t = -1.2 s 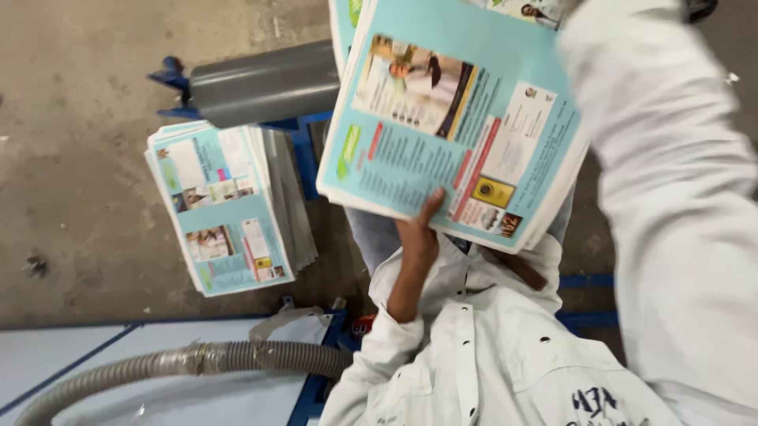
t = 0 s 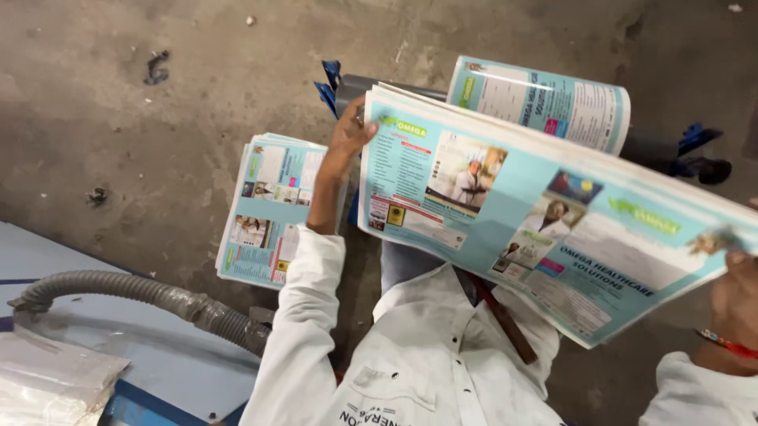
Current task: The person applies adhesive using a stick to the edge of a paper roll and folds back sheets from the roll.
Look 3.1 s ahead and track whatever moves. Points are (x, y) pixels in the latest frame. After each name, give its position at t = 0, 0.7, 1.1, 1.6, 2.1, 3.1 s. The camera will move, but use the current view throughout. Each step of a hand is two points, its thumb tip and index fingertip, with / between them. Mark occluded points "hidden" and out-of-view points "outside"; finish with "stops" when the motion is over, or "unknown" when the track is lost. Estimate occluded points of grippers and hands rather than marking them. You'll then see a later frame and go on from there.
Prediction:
bundle of turquoise printed sheets: (533, 207) (530, 196) (531, 195) (532, 177) (522, 204) (399, 146)
left hand: (386, 127)/(383, 103) (354, 105)/(365, 108) (386, 144)/(376, 126) (397, 179)/(391, 167) (396, 197)/(394, 183) (370, 240)/(361, 236)
right hand: (716, 250)/(722, 240) (733, 237)/(728, 229) (728, 234)/(716, 232) (641, 241)/(675, 227) (602, 260)/(616, 251) (504, 174)/(514, 145)

